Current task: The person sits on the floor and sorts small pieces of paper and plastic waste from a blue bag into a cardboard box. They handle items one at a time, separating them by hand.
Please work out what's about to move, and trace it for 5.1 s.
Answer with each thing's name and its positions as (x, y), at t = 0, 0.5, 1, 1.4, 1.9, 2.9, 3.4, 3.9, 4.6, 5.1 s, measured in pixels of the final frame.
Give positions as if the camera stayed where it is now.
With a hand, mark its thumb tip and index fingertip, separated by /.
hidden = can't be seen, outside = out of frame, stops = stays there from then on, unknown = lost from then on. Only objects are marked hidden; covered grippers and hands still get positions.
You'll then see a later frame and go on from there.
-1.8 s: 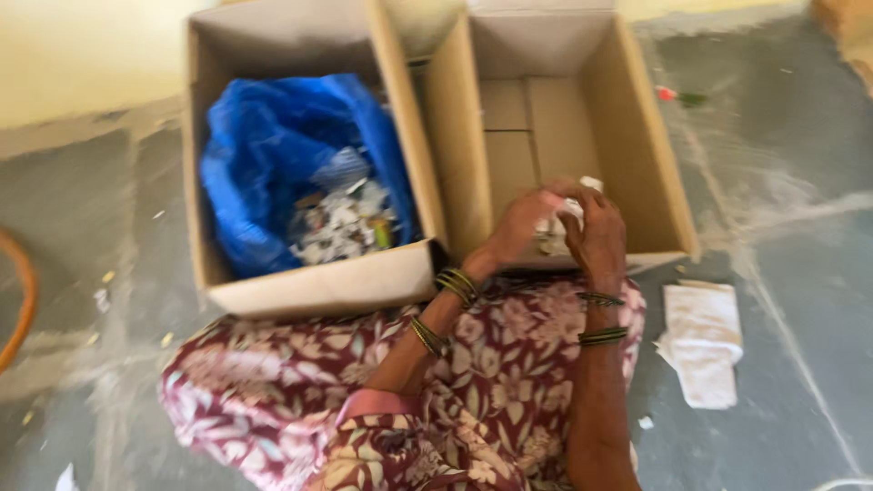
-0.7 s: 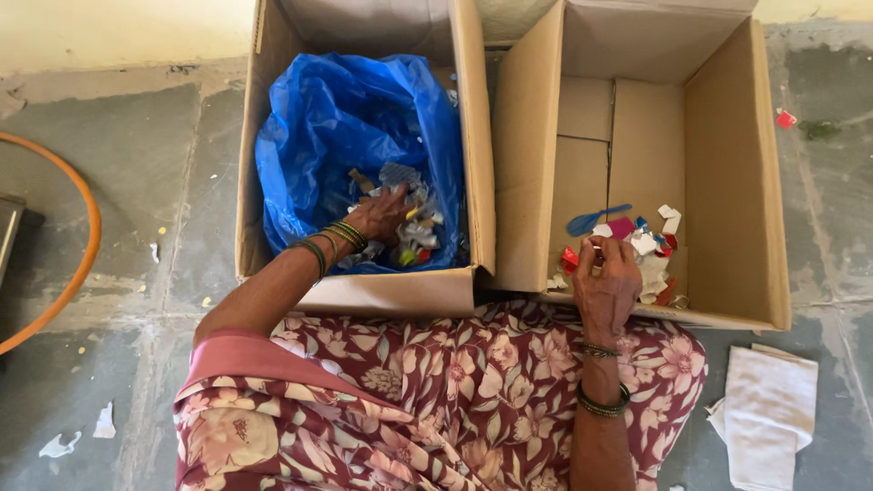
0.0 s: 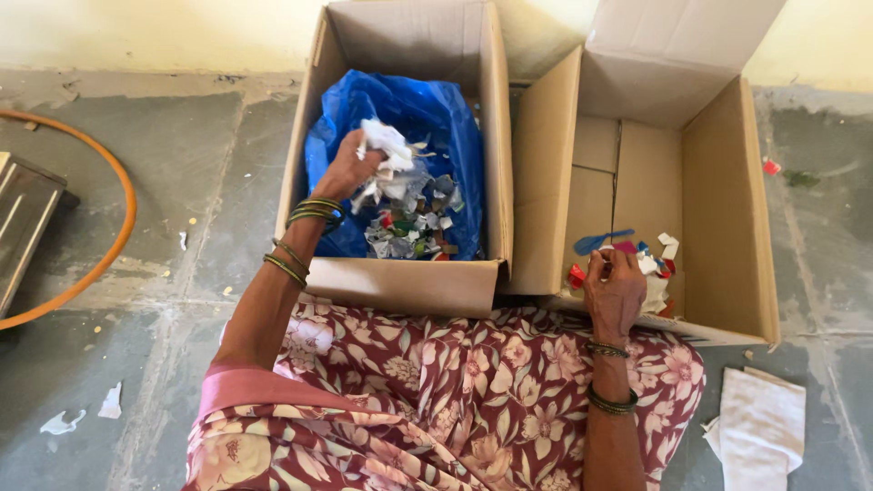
bunch of white paper scraps: (386, 157) (348, 122) (550, 175) (591, 249) (578, 244) (576, 250) (579, 245) (581, 248) stops
narrow yellow and white wrapper: hidden (385, 74) (624, 116) (644, 227) (686, 203) (653, 191) stops
long white paper strip: hidden hidden hidden hidden hidden hidden hidden (686, 229) (728, 223) (724, 210)
small brown cardboard scrap: hidden (363, 87) (501, 161) (616, 222) (581, 227) (672, 217) hidden hidden hidden hidden
left hand: (382, 152)/(385, 138) (339, 120)/(354, 112) (540, 158)/(564, 156) (579, 228)/(601, 232) (569, 228)/(584, 235) (573, 232)/(587, 237) (572, 230)/(587, 237) (571, 231)/(588, 240) (573, 229)/(593, 228) (571, 231)/(593, 232)
right hand: (596, 253)/(601, 255) (585, 256)/(591, 259) (633, 247)/(620, 239) (685, 230)/(680, 205) (726, 207)/(724, 209) (685, 216)/(691, 208) (636, 229)/(634, 222) (722, 226)/(728, 221) (791, 208)/(792, 204) (803, 233)/(796, 233)

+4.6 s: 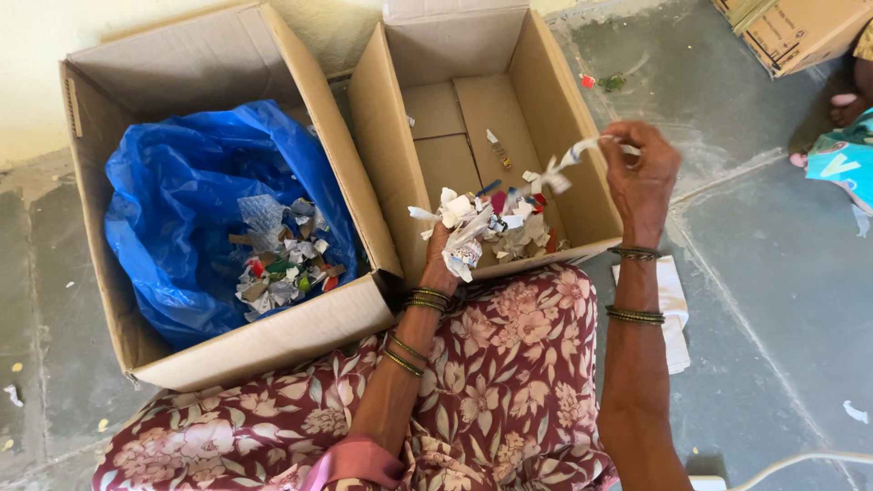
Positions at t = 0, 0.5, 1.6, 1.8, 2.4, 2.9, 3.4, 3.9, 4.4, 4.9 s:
right hand: (611, 130)/(610, 127) (630, 147)/(625, 149) (534, 213)/(543, 183) (485, 246)/(481, 226) (565, 183)/(574, 170) (493, 303)/(504, 315) (553, 242)/(550, 241) (493, 207)/(497, 185) (561, 173)/(565, 162) (488, 196)/(486, 188)

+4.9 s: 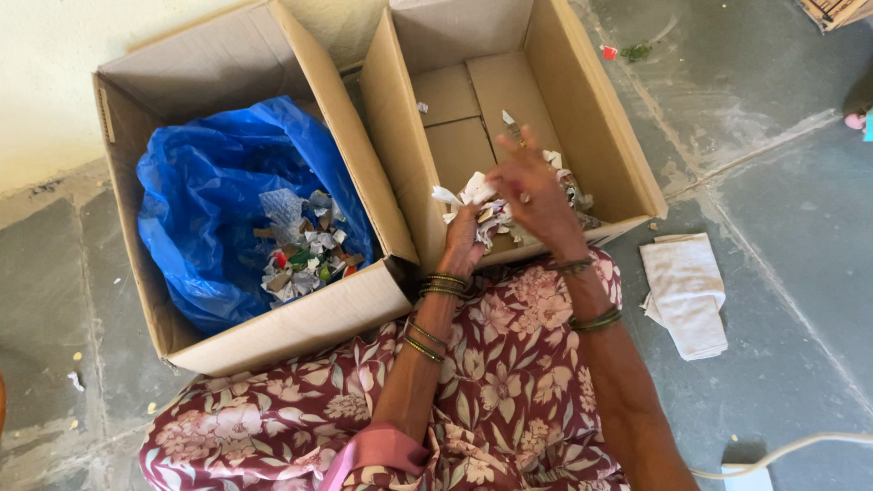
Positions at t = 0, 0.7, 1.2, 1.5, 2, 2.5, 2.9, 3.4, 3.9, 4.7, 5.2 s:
right hand: (493, 182)/(491, 174) (491, 164)/(496, 160) (524, 175)/(531, 173) (534, 161)/(538, 153) (500, 204)/(502, 189) (563, 175)/(570, 159) (517, 182)/(516, 179) (505, 186)/(508, 171) (515, 164)/(517, 157) (557, 169)/(559, 164) (527, 158)/(527, 159)

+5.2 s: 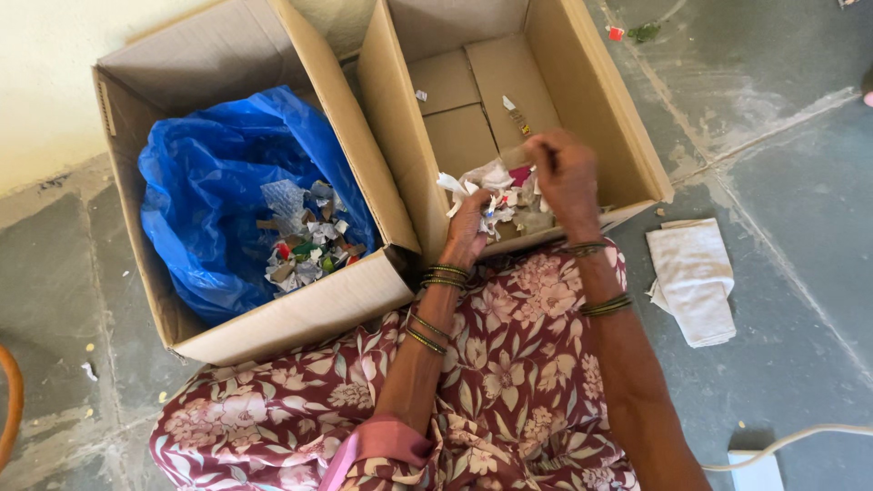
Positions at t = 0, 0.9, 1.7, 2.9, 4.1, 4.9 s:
bunch of white paper scraps: (486, 192) (483, 187) (480, 189) (485, 192) (494, 206) (340, 227)
left hand: (491, 190)/(494, 192) (491, 188)/(493, 190) (490, 188)/(490, 189) (495, 189)/(495, 189) (497, 189)/(497, 179) (336, 205)/(331, 192)
right hand: (531, 143)/(531, 144) (540, 173)/(543, 169) (503, 202)/(507, 195) (548, 159)/(555, 150) (569, 141)/(578, 131) (416, 210)/(408, 184)

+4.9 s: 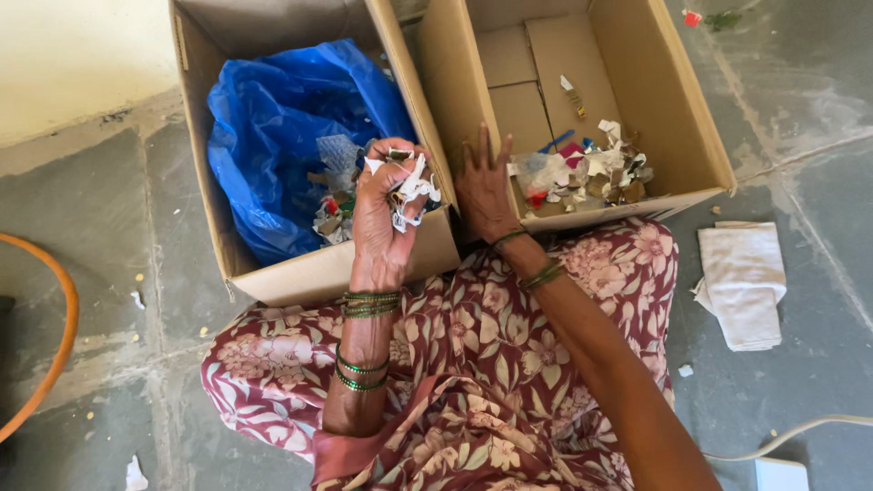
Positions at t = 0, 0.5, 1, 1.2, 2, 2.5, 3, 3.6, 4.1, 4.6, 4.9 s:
bunch of white paper scraps: (406, 185) (513, 181) (548, 180) (551, 178) (554, 177) (541, 176) (546, 175) (541, 176) stops
left hand: (406, 163)/(401, 149) (514, 166)/(516, 150) (548, 159)/(547, 149) (546, 164)/(545, 152) (542, 150)/(561, 157) (524, 156)/(541, 156) (535, 159)/(545, 158) (539, 167)/(542, 157) (522, 155)/(545, 156) (511, 149)/(545, 149) (510, 143)/(556, 140)
right hand: (464, 183)/(459, 157) (598, 142)/(602, 128) (557, 165)/(563, 149) (590, 147)/(585, 140) (567, 148)/(569, 143) (558, 179)/(571, 150) (591, 157)/(592, 149) (566, 168)/(567, 155) (596, 163)/(608, 142) (606, 159)/(621, 135) (541, 192)/(545, 171)

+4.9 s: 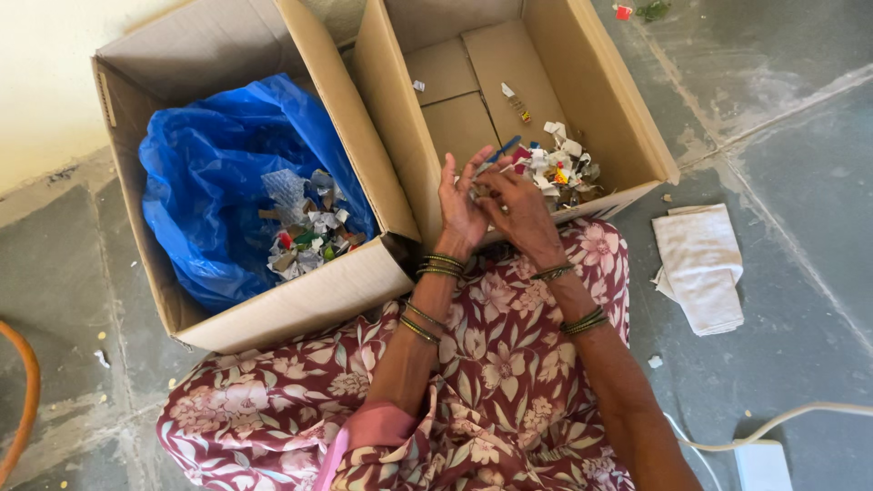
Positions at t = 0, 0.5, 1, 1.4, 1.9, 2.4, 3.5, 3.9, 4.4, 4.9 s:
bunch of green wrappers and paper scraps: hidden hidden (304, 232) (316, 231) (315, 225) (310, 219) (285, 172) (212, 165) (317, 139) (496, 169)
left hand: (445, 155)/(492, 147) (450, 168)/(480, 158) (327, 230)/(312, 174) (313, 193)/(311, 170) (321, 278)/(351, 226) (300, 227)/(313, 203) (291, 175)/(283, 149) (200, 159)/(201, 147) (298, 130)/(313, 111) (490, 167)/(490, 145)
right hand: (478, 202)/(479, 181) (529, 170)/(529, 157) (513, 167)/(515, 161) (512, 163)/(516, 164) (512, 163)/(516, 163) (513, 163)/(517, 163) (518, 166)/(522, 165) (519, 168)/(524, 166) (518, 169)/(523, 168) (547, 136)/(535, 121)

